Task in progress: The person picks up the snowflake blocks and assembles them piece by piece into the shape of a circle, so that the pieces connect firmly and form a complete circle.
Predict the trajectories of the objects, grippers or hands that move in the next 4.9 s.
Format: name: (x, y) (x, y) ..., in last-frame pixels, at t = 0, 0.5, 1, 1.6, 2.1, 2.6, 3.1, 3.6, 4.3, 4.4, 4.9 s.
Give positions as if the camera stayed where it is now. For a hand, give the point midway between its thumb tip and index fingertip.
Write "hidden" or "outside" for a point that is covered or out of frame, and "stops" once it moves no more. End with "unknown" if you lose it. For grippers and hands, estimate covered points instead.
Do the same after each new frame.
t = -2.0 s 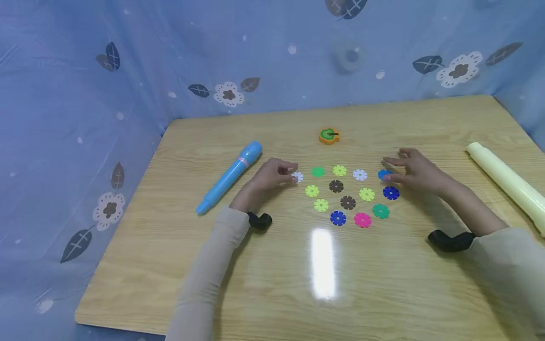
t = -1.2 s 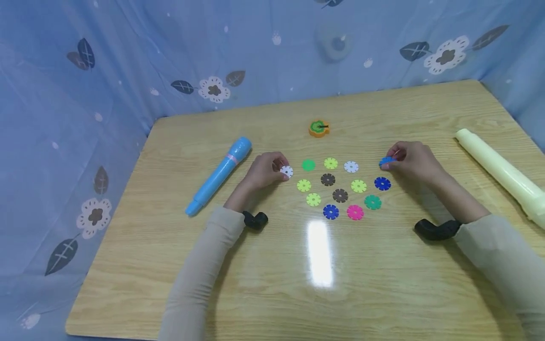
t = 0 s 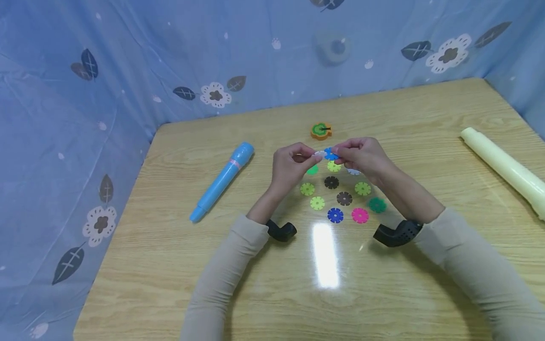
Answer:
white snowflake block: (319, 155) (321, 163) (317, 170) (317, 172) (315, 175) (315, 174) (318, 176) (314, 183) (300, 184) stops
light blue snowflake block: (331, 154) (330, 158) (327, 164) (325, 165) (324, 168) (323, 166) (325, 167) (320, 176) (307, 175) stops
dark blue snowflake block: (387, 185) (387, 185) (387, 185) (388, 184) (363, 165) (337, 165) (335, 164) (328, 164) (314, 167) stops
white snowflake block: (354, 171) (354, 171) (354, 171) (354, 171) (354, 171) hidden hidden hidden (353, 168) (354, 169) (338, 161)
left hand: (320, 156) (321, 154) (323, 164) (323, 166) (321, 168) (319, 167) (323, 169) (328, 167) (313, 168) stops
right hand: (335, 149) (334, 154) (350, 152) (392, 184) (367, 168) (339, 167) (336, 167) (328, 166) (357, 167) (358, 168) (344, 158)

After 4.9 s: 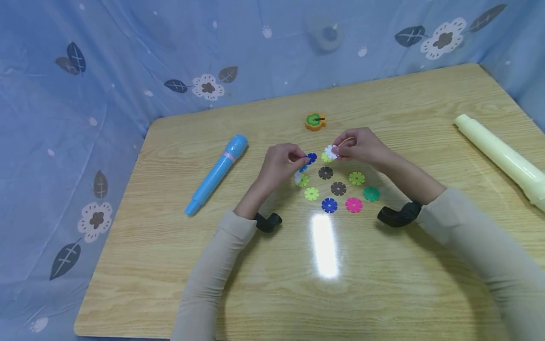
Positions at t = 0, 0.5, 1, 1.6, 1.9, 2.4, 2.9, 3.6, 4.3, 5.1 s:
white snowflake block: (298, 177) (301, 179) (301, 187) (303, 197) (297, 193) (300, 187) (305, 185) (304, 187) (294, 189) (286, 191)
light blue snowflake block: (303, 168) (307, 170) (303, 179) (301, 186) (294, 183) (296, 179) (299, 176) (299, 179) (289, 182) (282, 185)
dark blue snowflake block: (311, 158) (314, 161) (313, 167) (307, 176) (299, 174) (300, 170) (303, 167) (304, 169) (291, 173) (283, 175)
white snowflake block: (331, 152) (324, 157) (321, 163) (313, 167) (305, 165) (306, 160) (308, 157) (309, 159) (297, 164) (288, 167)
yellow-green snowflake block: (327, 157) (327, 157) (327, 157) (327, 157) (327, 157) (338, 152) (322, 152) (317, 155) (304, 152) (293, 157)
left hand: (309, 160) (313, 161) (314, 168) (310, 167) (302, 164) (303, 161) (304, 157) (305, 160) (302, 155) (291, 158)
right hand: (337, 149) (328, 153) (324, 157) (323, 150) (332, 151) (340, 154) (328, 152) (323, 153) (310, 151) (315, 153)

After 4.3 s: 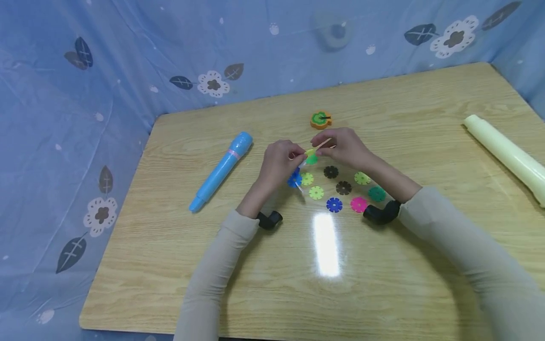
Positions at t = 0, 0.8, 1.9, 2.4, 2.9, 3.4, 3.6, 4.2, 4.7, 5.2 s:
white snowflake block: (299, 189) (291, 190) (311, 192) (310, 192) (313, 192) (317, 193) (320, 193) (324, 194) (321, 198) (323, 201)
light blue snowflake block: (295, 181) (287, 184) (304, 186) (301, 186) (304, 186) (308, 187) (310, 188) (313, 190) (312, 195) (312, 199)
dark blue snowflake block: (296, 172) (288, 174) (304, 175) (299, 177) (300, 176) (305, 177) (307, 177) (309, 178) (307, 185) (307, 190)
white snowflake block: (302, 163) (294, 166) (305, 164) (298, 166) (298, 165) (302, 167) (305, 167) (306, 168) (303, 175) (303, 181)
yellow-green snowflake block: (310, 152) (298, 156) (312, 155) (305, 155) (304, 156) (309, 157) (311, 156) (313, 157) (308, 165) (306, 172)
bright green snowflake block: (312, 158) (317, 156) (319, 149) (311, 150) (309, 148) (315, 150) (317, 149) (319, 151) (312, 160) (311, 165)
yellow-green snowflake block: (363, 178) (363, 178) (363, 178) (363, 178) (361, 176) (351, 155) (336, 146) (326, 147) (321, 149) (321, 155)
left hand: (308, 154) (296, 158) (315, 149) (309, 147) (307, 146) (312, 148) (315, 147) (316, 148) (323, 152) (320, 157)
right hand: (316, 150) (321, 152) (324, 143) (345, 144) (365, 175) (358, 155) (342, 145) (330, 148) (326, 149) (376, 182)

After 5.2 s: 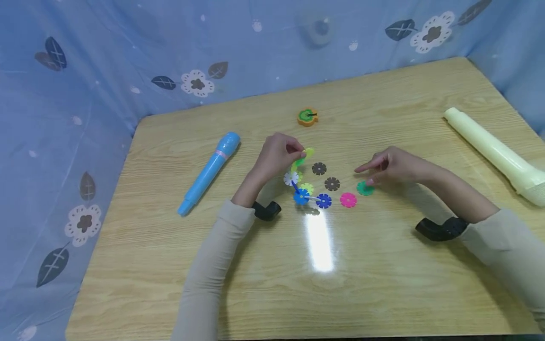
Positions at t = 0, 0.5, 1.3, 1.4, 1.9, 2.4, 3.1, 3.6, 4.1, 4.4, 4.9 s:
white snowflake block: (312, 198) (312, 196) (312, 198) (312, 198) (311, 198) (307, 202) (317, 211) (315, 212) (315, 213) (319, 214) (324, 211)
light blue snowflake block: (301, 196) (302, 195) (301, 197) (301, 197) (300, 197) (297, 198) (305, 209) (303, 211) (303, 212) (307, 213) (312, 213)
dark blue snowflake block: (295, 188) (296, 186) (295, 188) (295, 187) (295, 187) (293, 188) (297, 201) (295, 205) (295, 207) (298, 208) (302, 208)
white snowflake block: (291, 179) (291, 178) (290, 179) (291, 179) (291, 178) (290, 178) (291, 192) (288, 197) (287, 198) (290, 200) (293, 201)
yellow-green snowflake block: (294, 170) (294, 169) (294, 170) (294, 169) (294, 170) (296, 171) (294, 180) (287, 185) (286, 188) (288, 189) (291, 190)
bright green snowflake block: (299, 162) (299, 162) (299, 163) (299, 162) (301, 162) (302, 162) (295, 171) (286, 175) (285, 176) (287, 179) (289, 180)
yellow-green snowflake block: (308, 152) (307, 154) (307, 154) (307, 154) (309, 152) (312, 154) (303, 162) (295, 166) stops
teal snowflake block: (365, 189) (355, 178) (348, 158) (342, 154) (322, 149) (322, 152) (313, 157) (302, 159) stops
pink snowflake block: (348, 200) (348, 200) (348, 200) (348, 200) (348, 200) (348, 200) (348, 200) (348, 200) (347, 198) (350, 193) (316, 158)
left hand: (307, 154) (307, 154) (306, 155) (306, 154) (309, 153) (310, 154) (307, 153) (300, 157) stops
right hand: (363, 177) (359, 179) (353, 157) (348, 152) (328, 146) (327, 149) (318, 152) (326, 171) (346, 202) (348, 195) (322, 159)

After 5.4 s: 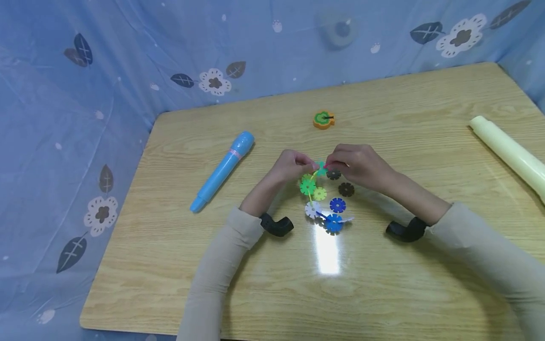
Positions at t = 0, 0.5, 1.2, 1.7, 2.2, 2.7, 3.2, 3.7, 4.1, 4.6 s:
white snowflake block: (346, 220) (347, 216) (339, 215) (339, 212) (338, 217) (339, 223) (347, 218) (346, 209) (350, 210) (354, 204)
light blue snowflake block: (333, 223) (336, 221) (328, 221) (329, 218) (327, 222) (328, 228) (339, 226) (339, 219) (342, 220) (349, 216)
dark blue snowflake block: (322, 216) (323, 217) (316, 217) (317, 215) (315, 217) (315, 225) (326, 226) (326, 220) (329, 221) (336, 219)
white snowflake block: (313, 209) (314, 212) (306, 212) (307, 210) (306, 211) (305, 220) (315, 226) (315, 220) (318, 221) (324, 220)
yellow-green snowflake block: (310, 197) (310, 202) (300, 202) (302, 201) (301, 201) (300, 211) (306, 217) (306, 214) (309, 213) (315, 215)
bright green snowflake block: (307, 187) (306, 191) (296, 193) (297, 190) (298, 191) (295, 200) (299, 210) (298, 206) (301, 206) (306, 207)
yellow-green snowflake block: (313, 175) (309, 180) (300, 182) (301, 180) (303, 182) (299, 188) (298, 198) (296, 194) (299, 194) (303, 196)
teal snowflake block: (320, 169) (314, 176) (305, 177) (306, 175) (308, 176) (303, 178) (298, 188) (295, 185) (298, 184) (301, 185)
pink snowflake block: (328, 168) (321, 165) (314, 168) (315, 165) (318, 166) (312, 174) (305, 177) (302, 174) (305, 173) (306, 173)
brown snowflake block: (334, 174) (334, 174) (333, 171) (331, 159) (327, 164) (321, 169) (312, 170) stops
brown snowflake block: (347, 189) (347, 189) (347, 189) (347, 189) (347, 189) (347, 189) (347, 189) (347, 184) (329, 163) (321, 164)
left hand: (317, 168) (324, 167) (314, 170) (314, 168) (316, 168) (314, 164) (308, 169) stops
right hand: (331, 167) (326, 166) (335, 170) (335, 156) (329, 162) (326, 166) (339, 177) (350, 184) (337, 163) (325, 165)

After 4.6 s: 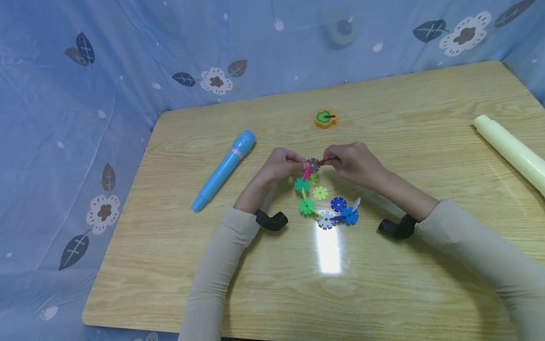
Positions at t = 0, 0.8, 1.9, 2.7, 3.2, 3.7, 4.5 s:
white snowflake block: (356, 204) (355, 197) (345, 194) (348, 200) (342, 204) (341, 201) (338, 198)
light blue snowflake block: (350, 216) (353, 210) (341, 206) (342, 211) (338, 215) (338, 215) (337, 211)
yellow-green snowflake block: (316, 214) (322, 220) (311, 214) (310, 215) (306, 216) (307, 224) (306, 221)
bright green snowflake block: (307, 207) (310, 215) (300, 210) (300, 210) (296, 209) (297, 220) (295, 218)
yellow-green snowflake block: (304, 195) (304, 205) (294, 200) (296, 199) (292, 199) (291, 211) (289, 209)
teal snowflake block: (302, 185) (298, 196) (291, 191) (293, 190) (290, 189) (286, 202) (284, 201)
pink snowflake block: (307, 172) (301, 184) (293, 180) (295, 178) (294, 179) (289, 190) (286, 188)
brown snowflake block: (313, 165) (304, 177) (299, 173) (301, 172) (300, 172) (293, 180) (289, 177)
brown snowflake block: (323, 163) (311, 166) (307, 166) (310, 163) (307, 165) (302, 174) (298, 171)
yellow-green snowflake block: (313, 179) (313, 179) (328, 164) (321, 159) (317, 161) (312, 171) (306, 168)
yellow-green snowflake block: (320, 192) (320, 192) (320, 192) (320, 192) (320, 192) (320, 192) (324, 179)
right hand: (327, 164) (315, 169) (331, 161) (328, 155) (323, 159) (320, 164) (327, 181)

